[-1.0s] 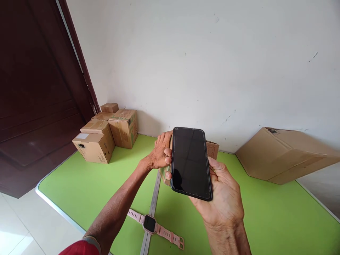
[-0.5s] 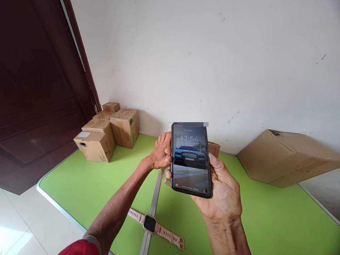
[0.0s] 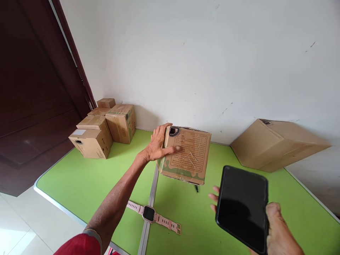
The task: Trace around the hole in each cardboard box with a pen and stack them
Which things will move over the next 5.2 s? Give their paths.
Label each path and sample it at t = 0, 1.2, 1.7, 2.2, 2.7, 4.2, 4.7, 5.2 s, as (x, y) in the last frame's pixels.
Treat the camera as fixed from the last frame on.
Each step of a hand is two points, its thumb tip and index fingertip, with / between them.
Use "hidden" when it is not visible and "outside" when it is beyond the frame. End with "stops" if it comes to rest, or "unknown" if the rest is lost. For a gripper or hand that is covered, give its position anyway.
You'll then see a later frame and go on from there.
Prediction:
black smartphone: (242, 208) (206, 226) stops
cardboard box with green coconut print: (185, 154) (185, 154) (242, 156) outside outside hidden hidden hidden
flat cardboard box with white label: (89, 143) (89, 143) (89, 143) (89, 143) (89, 143) (89, 143) (100, 149) (129, 162)
left hand: (181, 148)/(173, 126) (179, 150)/(172, 125) (193, 135)/(200, 122) outside/(339, 163) (313, 250)/(338, 222) (97, 152)/(85, 147) (82, 154)/(89, 150) (115, 163)/(119, 154)
right hand: (262, 192)/(228, 187) (208, 201)/(209, 209) (275, 166)/(220, 150) unknown

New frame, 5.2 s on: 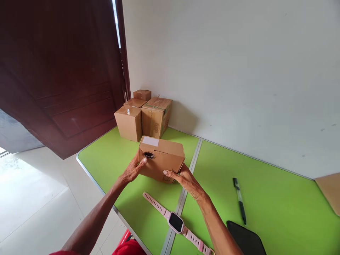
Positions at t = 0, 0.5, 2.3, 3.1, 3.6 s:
flat cardboard box with white label: (161, 159) (223, 191) (229, 181) (235, 171) (223, 172)
left hand: (147, 157)/(149, 148) (191, 163)/(192, 146) unknown
right hand: (166, 166)/(167, 155) (269, 197)/(222, 183) (244, 190)/(252, 165) (262, 192)/(262, 179) (275, 218)/(278, 218)

